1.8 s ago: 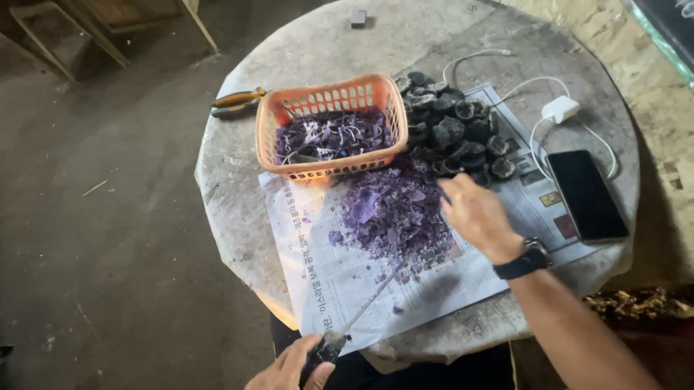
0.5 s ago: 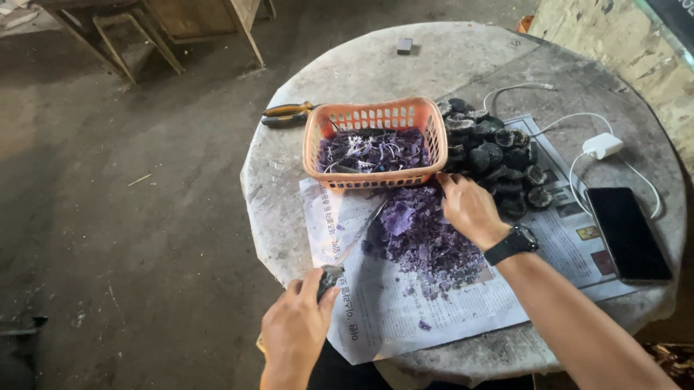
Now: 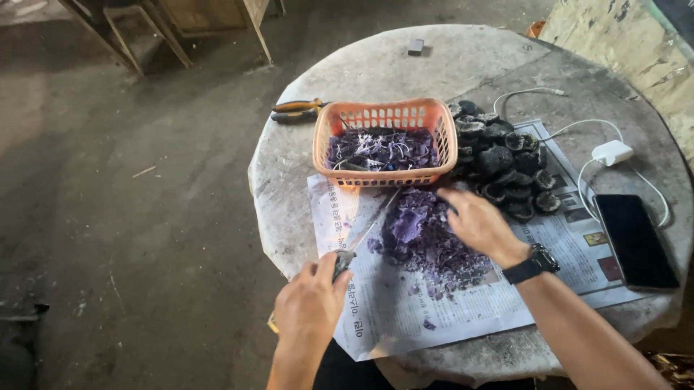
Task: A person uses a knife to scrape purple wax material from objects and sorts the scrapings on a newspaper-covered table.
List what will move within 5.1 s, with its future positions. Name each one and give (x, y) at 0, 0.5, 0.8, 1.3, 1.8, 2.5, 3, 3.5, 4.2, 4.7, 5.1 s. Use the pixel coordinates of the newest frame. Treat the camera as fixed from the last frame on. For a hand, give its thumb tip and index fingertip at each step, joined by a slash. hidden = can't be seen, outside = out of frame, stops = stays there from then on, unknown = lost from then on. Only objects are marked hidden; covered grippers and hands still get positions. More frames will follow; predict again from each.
long knife with black wrapped handle: (352, 249) (356, 254) (386, 235) (386, 235) (386, 235) (358, 261) (358, 256) (328, 316) (340, 295) (334, 244) (332, 259)
small black cup-shaped mold: (448, 205) (538, 285) (536, 320) (538, 320) (536, 318) hidden hidden hidden hidden hidden hidden
left hand: (349, 277)/(332, 259) (347, 289)/(333, 267) (356, 229)/(357, 225) (373, 197)/(371, 195) (377, 170)/(358, 167) (356, 282)/(341, 257) (353, 274)/(337, 253) (323, 351)/(311, 323) (340, 322)/(326, 297) (325, 255)/(324, 234) (326, 222)/(321, 204)
right hand: (450, 213)/(442, 188) (521, 280)/(511, 252) (524, 304)/(512, 289) (528, 306)/(515, 291) (527, 303)/(515, 291) (513, 168)/(509, 153) (552, 334)/(550, 307) (443, 342)/(441, 338) (489, 314)/(490, 295) (483, 301)/(485, 285) (514, 389)/(506, 373)

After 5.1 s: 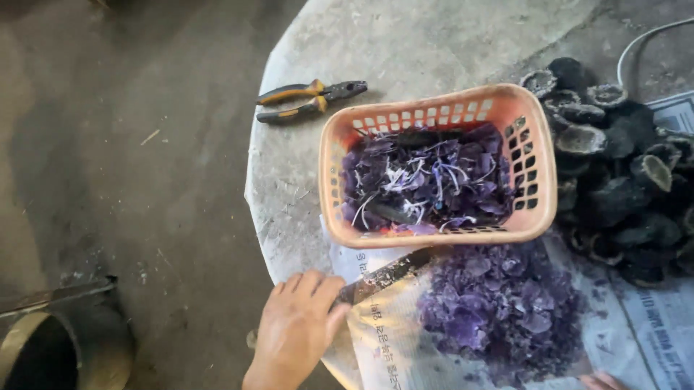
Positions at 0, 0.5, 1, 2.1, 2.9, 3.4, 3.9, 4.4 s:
left hand: (349, 306)/(339, 285) (389, 168)/(382, 177) (349, 168)/(355, 173) (455, 146)/(449, 172) (406, 125)/(427, 130) (414, 167)/(415, 172) (374, 194)/(374, 197) (375, 254)/(371, 249)
right hand: outside/(565, 379) outside/(590, 374) (415, 177)/(404, 161) (457, 124)/(446, 73) unknown

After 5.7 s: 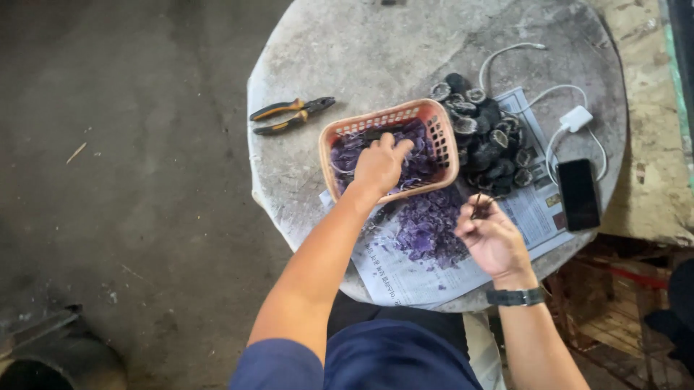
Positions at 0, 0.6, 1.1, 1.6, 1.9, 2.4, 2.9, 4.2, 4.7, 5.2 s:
bunch of thin dark nails: (477, 209) (452, 178) (452, 177) (452, 176) (451, 176) (464, 181) (444, 209) (456, 218) (427, 130) (344, 79)
left hand: (398, 162)/(402, 151) (377, 154)/(377, 150) (387, 168)/(388, 168) (409, 189)/(404, 188) (402, 182)/(403, 189) (396, 184)/(395, 192) (406, 196)/(405, 201) (434, 238)/(424, 244) (394, 224)/(381, 223) (346, 211)/(335, 209)
right hand: (475, 225)/(475, 199) (443, 181)/(436, 172) (390, 168)/(391, 159) (408, 177)/(404, 172) (436, 172)/(436, 176) (467, 168)/(459, 168) (423, 208)/(424, 203) (445, 220)/(443, 220) (431, 107)/(426, 107) (353, 67)/(348, 63)

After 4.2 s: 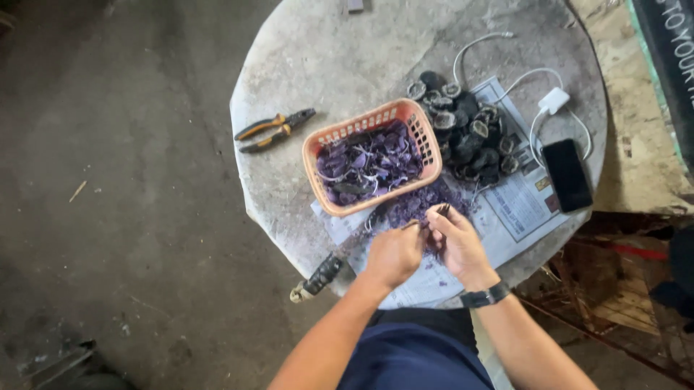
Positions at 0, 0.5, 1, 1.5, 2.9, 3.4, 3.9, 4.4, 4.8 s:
bunch of thin dark nails: (442, 212) (406, 131) (324, 91) (336, 88) stops
short dark stick: (349, 188) (349, 188) (349, 188) (349, 188) (362, 168) (341, 84) (338, 96) stops
left hand: (422, 234)/(415, 242) (381, 225)/(369, 225) (334, 217)/(324, 217) (361, 211)/(349, 205) (360, 174)/(360, 153) (337, 96)/(328, 86) (368, 167)/(366, 155) (371, 167)/(369, 168) (368, 180)/(367, 181)
right hand: (432, 215)/(430, 216) (404, 107)/(399, 107) (327, 77)/(322, 75) (367, 149)/(365, 134) (369, 169)/(370, 163) (372, 158)/(371, 145) (388, 152)/(391, 146) (388, 154)/(389, 151) (375, 173)/(372, 167)

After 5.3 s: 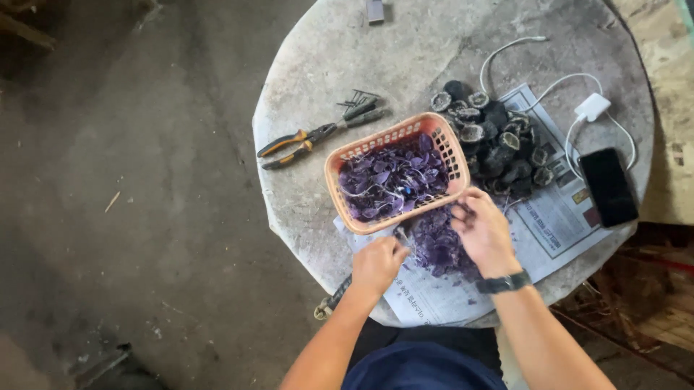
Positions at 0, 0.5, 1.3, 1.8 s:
left hand: (406, 240)/(394, 250) (398, 186)/(394, 189) (422, 201)/(410, 204) (423, 194)/(424, 193)
right hand: (461, 200)/(464, 194) (449, 208)/(441, 203) (486, 197)/(469, 186) (454, 207)/(445, 198)

